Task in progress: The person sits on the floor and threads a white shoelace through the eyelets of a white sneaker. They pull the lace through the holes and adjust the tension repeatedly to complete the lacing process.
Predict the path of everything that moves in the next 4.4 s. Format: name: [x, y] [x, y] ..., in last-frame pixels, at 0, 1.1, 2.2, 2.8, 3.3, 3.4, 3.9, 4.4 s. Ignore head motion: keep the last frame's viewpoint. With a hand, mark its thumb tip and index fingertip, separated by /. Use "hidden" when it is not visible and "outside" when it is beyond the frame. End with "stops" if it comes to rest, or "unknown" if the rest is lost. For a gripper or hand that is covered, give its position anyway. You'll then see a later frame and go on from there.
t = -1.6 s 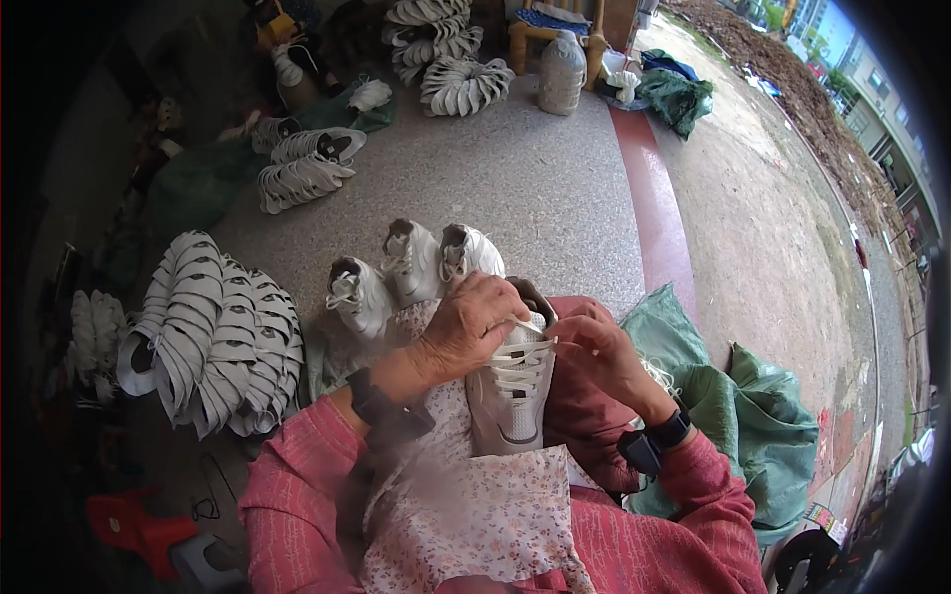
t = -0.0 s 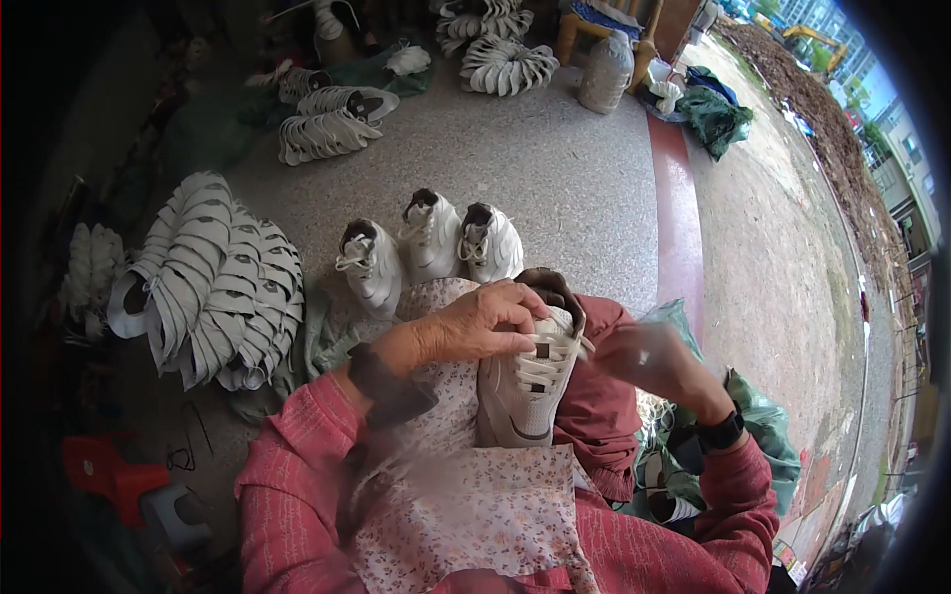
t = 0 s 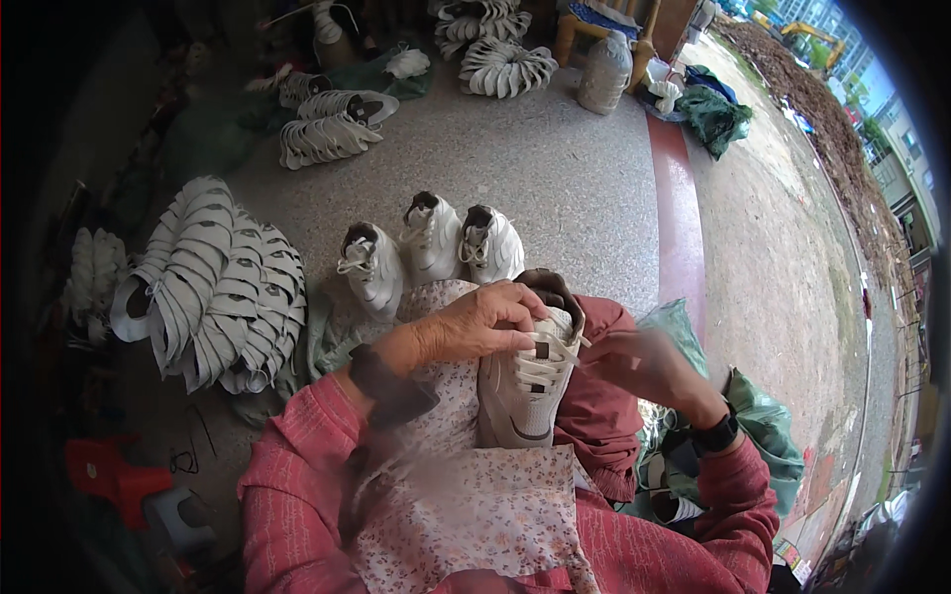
white shoelace: [553, 347] [520, 329] [512, 330] [508, 339] [536, 321] [537, 323] [535, 339] [517, 338]
left hand: [530, 349]/[527, 341] [436, 283]/[451, 266] [284, 252]/[287, 224] [358, 252]/[370, 237] [523, 301]/[528, 308] [529, 303]/[532, 310] [497, 283]/[508, 285] [401, 269]/[411, 264]
right hand: [596, 370]/[592, 353] [567, 355]/[574, 349] [607, 317]/[610, 317] [599, 320]/[602, 315] [526, 353]/[533, 353] [523, 355]/[530, 355] [577, 329]/[576, 322] [580, 341]/[582, 333]

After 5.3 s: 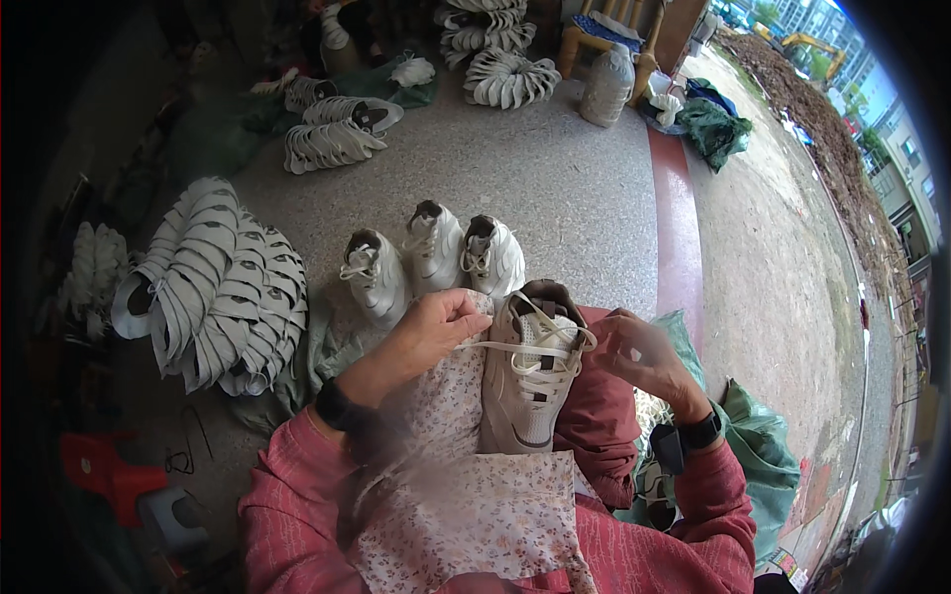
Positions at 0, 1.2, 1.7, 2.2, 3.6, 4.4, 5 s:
white shoelace: [535, 350] [553, 357] [553, 356] [545, 351] [512, 349] [502, 331] [526, 357]
left hand: [486, 321]/[476, 327] [565, 345]/[572, 338] [568, 339]/[565, 331] [577, 322]/[571, 325] [273, 289]/[321, 244] [404, 269]/[416, 267] [498, 341]/[495, 339]
right hand: [601, 360]/[594, 338] [592, 353]/[595, 341] [584, 356]/[600, 357] [609, 353]/[614, 346] [602, 358]/[607, 347] [550, 341]/[543, 330] [536, 350]/[526, 331]

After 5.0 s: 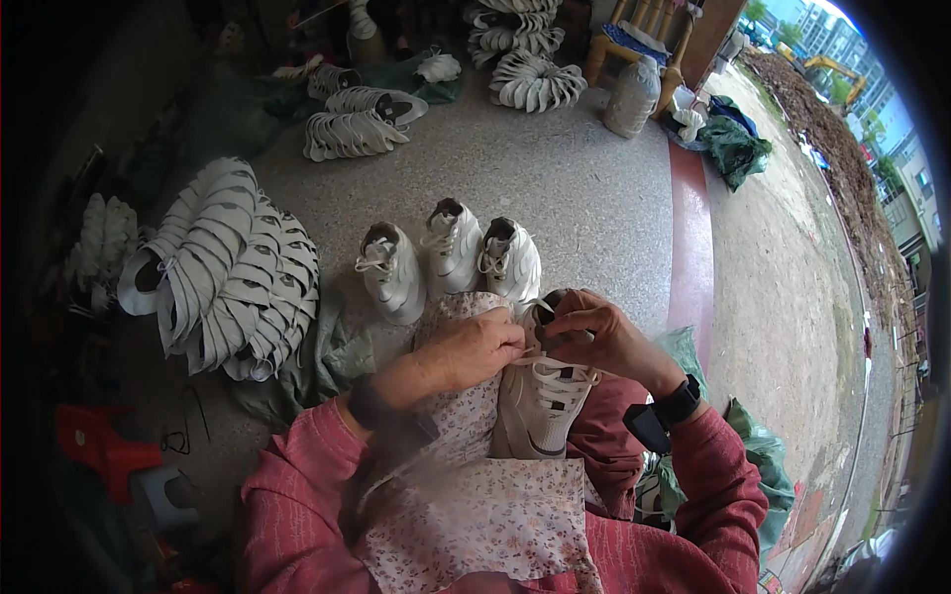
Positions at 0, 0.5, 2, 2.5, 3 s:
white shoelace: [545, 365] [544, 366] [562, 355] [569, 369] [573, 368]
left hand: [519, 347]/[514, 344] [527, 346]/[516, 345] [524, 380]/[522, 368] [536, 386]/[528, 374] [534, 391]/[530, 377]
right hand: [556, 359]/[548, 339] [553, 363]/[548, 341] [667, 296]/[665, 291] [623, 369]/[620, 354] [607, 386]/[607, 377]

